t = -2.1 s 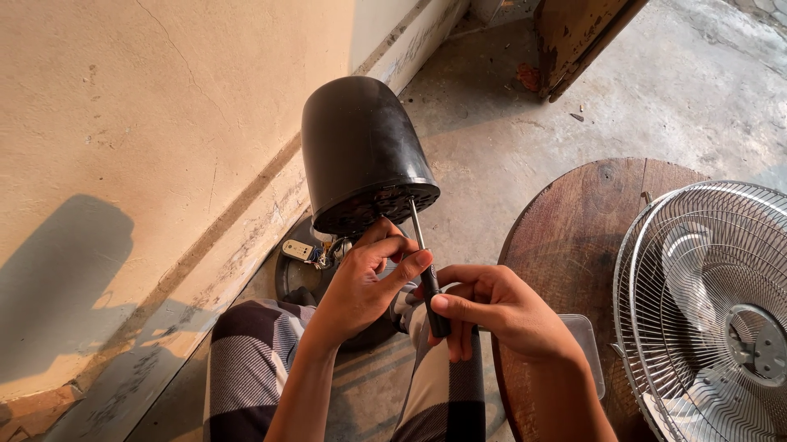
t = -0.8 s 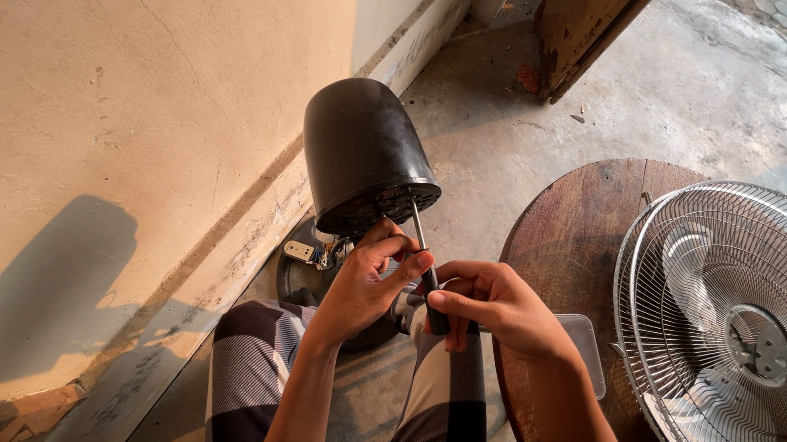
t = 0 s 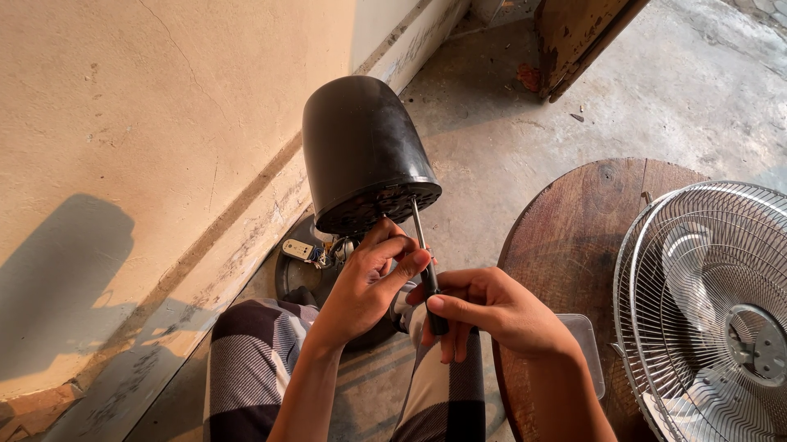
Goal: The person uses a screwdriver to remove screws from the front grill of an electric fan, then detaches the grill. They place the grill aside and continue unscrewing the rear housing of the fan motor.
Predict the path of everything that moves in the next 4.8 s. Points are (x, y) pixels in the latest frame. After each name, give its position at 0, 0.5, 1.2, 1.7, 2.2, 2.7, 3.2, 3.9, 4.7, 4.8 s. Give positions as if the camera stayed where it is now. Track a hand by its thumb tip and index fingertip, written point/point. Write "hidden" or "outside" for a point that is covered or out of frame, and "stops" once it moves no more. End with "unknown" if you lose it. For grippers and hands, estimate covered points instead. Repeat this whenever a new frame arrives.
left hand: (427, 257)/(425, 264) (432, 267)/(420, 272) (436, 267)/(419, 273) stops
right hand: (433, 299)/(412, 300) (434, 296)/(424, 309) (431, 306)/(429, 306) (434, 298)/(414, 297) (433, 303)/(415, 300) (430, 302)/(416, 296) (429, 304)/(422, 300) (421, 307)/(418, 300) (424, 305)/(426, 321) (424, 306)/(423, 317)

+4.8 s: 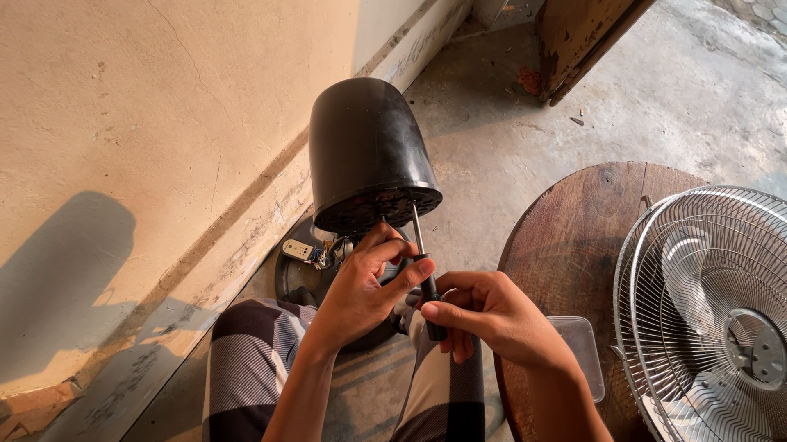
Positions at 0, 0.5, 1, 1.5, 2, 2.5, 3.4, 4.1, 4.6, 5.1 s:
right hand: (428, 305)/(426, 316) (427, 308)/(427, 309) (432, 305)/(416, 317) (427, 308)/(427, 322) (432, 314)/(407, 317) (429, 313)/(415, 327) (424, 316)/(425, 324) (426, 307)/(411, 314) (424, 308)/(416, 315) (420, 304)/(416, 310)

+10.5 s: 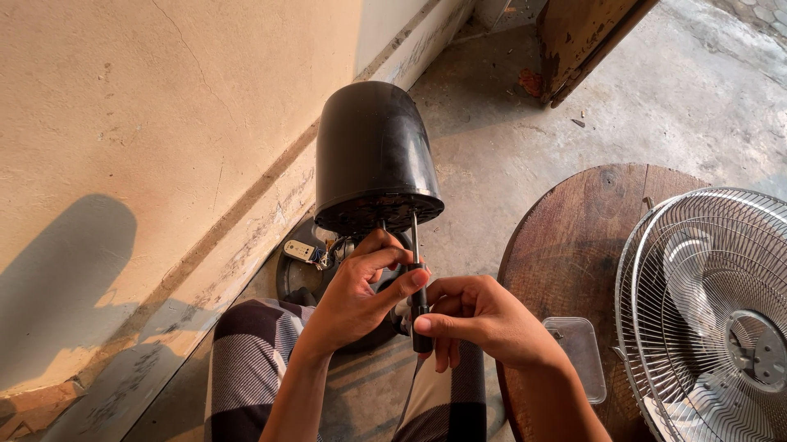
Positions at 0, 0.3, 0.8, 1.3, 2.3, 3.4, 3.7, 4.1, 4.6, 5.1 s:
right hand: (421, 318)/(422, 323) (419, 318)/(428, 325) (419, 319)/(403, 315) (418, 319)/(416, 318) (419, 320)/(416, 327) (426, 314)/(403, 315) (423, 313)/(420, 326) (424, 314)/(422, 324) (426, 312)/(408, 317) (423, 312)/(420, 325)

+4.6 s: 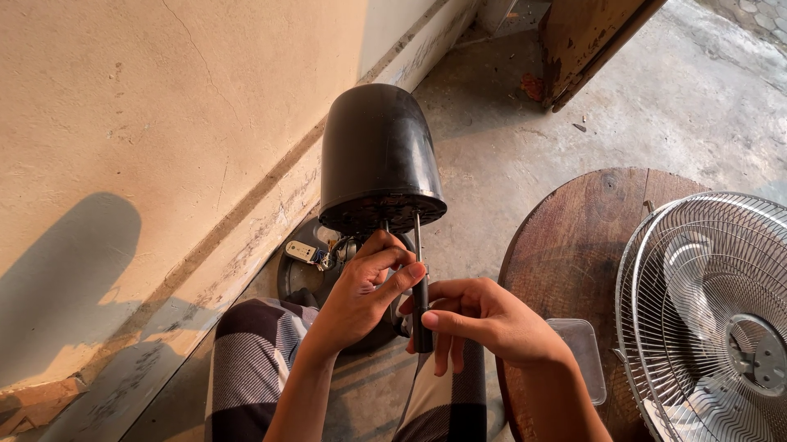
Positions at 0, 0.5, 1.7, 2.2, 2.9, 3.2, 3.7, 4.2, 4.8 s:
right hand: (428, 313)/(410, 318) (425, 313)/(422, 326) (427, 324)/(408, 317) (425, 321)/(415, 321) (426, 325)/(409, 316) (424, 325)/(412, 319) (426, 323)/(424, 320) (426, 323)/(407, 324) (426, 324)/(427, 331)

